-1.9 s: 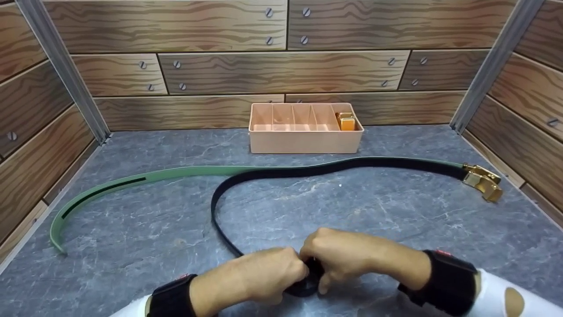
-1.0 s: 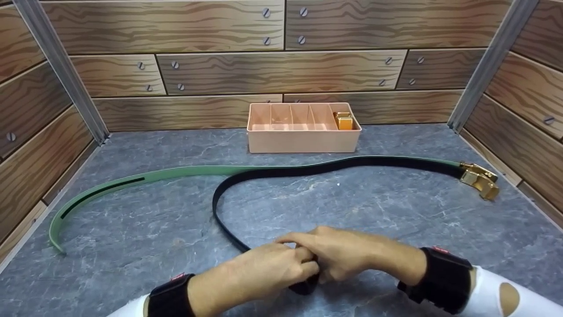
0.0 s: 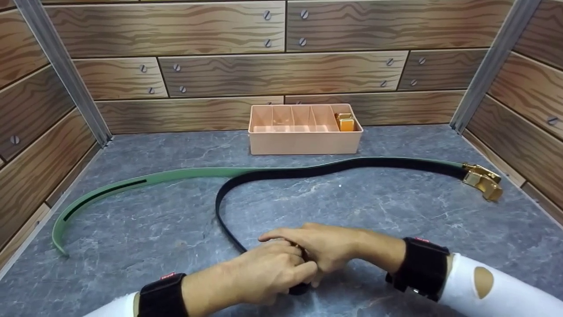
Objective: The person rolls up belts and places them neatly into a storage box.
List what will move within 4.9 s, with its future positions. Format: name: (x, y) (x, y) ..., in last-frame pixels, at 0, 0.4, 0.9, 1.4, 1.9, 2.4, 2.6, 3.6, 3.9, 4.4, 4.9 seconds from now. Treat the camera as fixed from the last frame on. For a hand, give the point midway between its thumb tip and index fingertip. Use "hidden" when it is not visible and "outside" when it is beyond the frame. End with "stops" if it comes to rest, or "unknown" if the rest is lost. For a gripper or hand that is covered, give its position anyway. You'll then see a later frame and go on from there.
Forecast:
black belt with gold buckle: (264, 174) (264, 175) (264, 175) (264, 175) (266, 174) (267, 174) (269, 174) (276, 176) (279, 179) (285, 181) (289, 182)
left hand: (304, 282) (304, 284) (301, 282) (290, 281) (292, 277) (291, 273) (291, 277) (288, 274) (291, 284) (292, 287) (291, 280)
right hand: (292, 263) (296, 271) (310, 286) (301, 284) (302, 278) (304, 279) (302, 279) (306, 284) (306, 285) (307, 290) (312, 290)

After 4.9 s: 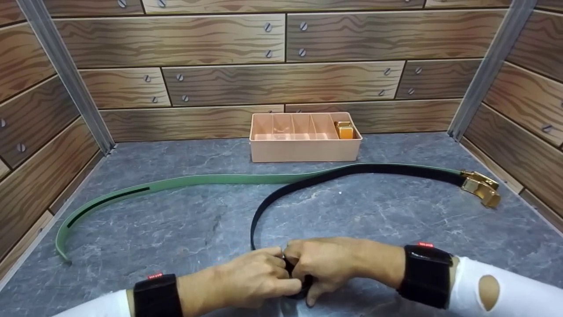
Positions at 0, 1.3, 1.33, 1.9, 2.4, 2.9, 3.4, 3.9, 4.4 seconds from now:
black belt with gold buckle: (290, 188) (304, 191) (304, 192) (311, 195) (316, 197) (322, 202) (326, 205) (330, 208) (331, 210)
right hand: (314, 297) (307, 291) (306, 292) (304, 290) (302, 289) (302, 289) (308, 292) stops

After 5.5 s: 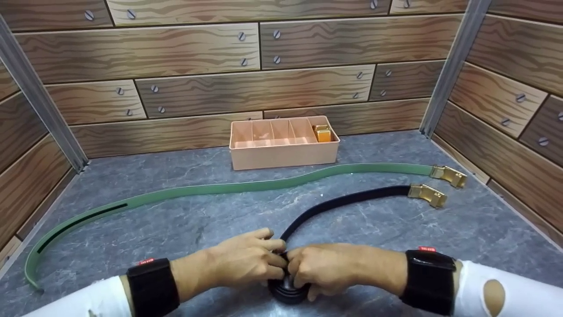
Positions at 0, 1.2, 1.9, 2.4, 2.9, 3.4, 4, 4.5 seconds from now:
black belt with gold buckle: (308, 214) (295, 217) (291, 223) (287, 240) (285, 246) (283, 249) (284, 256) (287, 261)
right hand: (315, 294) (312, 288) (306, 285) (302, 285) (306, 287) (306, 288) (311, 290) (312, 289)

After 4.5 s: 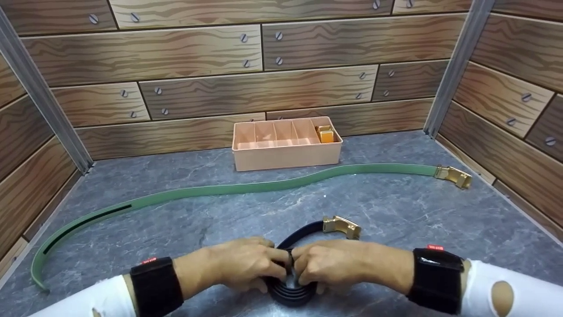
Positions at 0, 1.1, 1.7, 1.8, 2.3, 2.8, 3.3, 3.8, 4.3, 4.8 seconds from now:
black belt with gold buckle: (290, 262) (298, 261) (297, 263) (298, 263) (298, 263) (295, 271) (298, 271) (295, 264) (287, 257) (286, 259)
left hand: (285, 286) (291, 282) (288, 276) (290, 277) (298, 285) (292, 292) (300, 293) (302, 285) (304, 281) (298, 245)
right hand: (315, 291) (324, 278) (322, 281) (322, 278) (316, 277) (316, 277) (318, 279) (311, 267) stops

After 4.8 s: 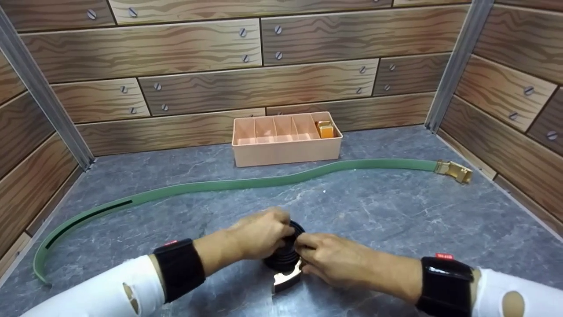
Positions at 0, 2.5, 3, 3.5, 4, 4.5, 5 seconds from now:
black belt with gold buckle: (285, 254) (283, 232) (282, 234) (286, 240) (287, 242) (289, 246) (295, 257)
left hand: (297, 240) (292, 218) (292, 224) (292, 228) (300, 231) (303, 234) (297, 246)

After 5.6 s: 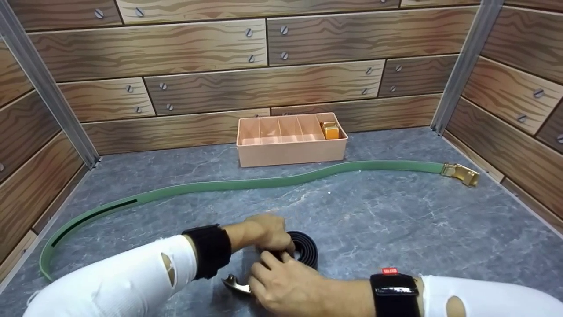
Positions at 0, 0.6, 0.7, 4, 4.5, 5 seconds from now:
left hand: (291, 250) (312, 243) (319, 245) (314, 241) (311, 237) (303, 240)

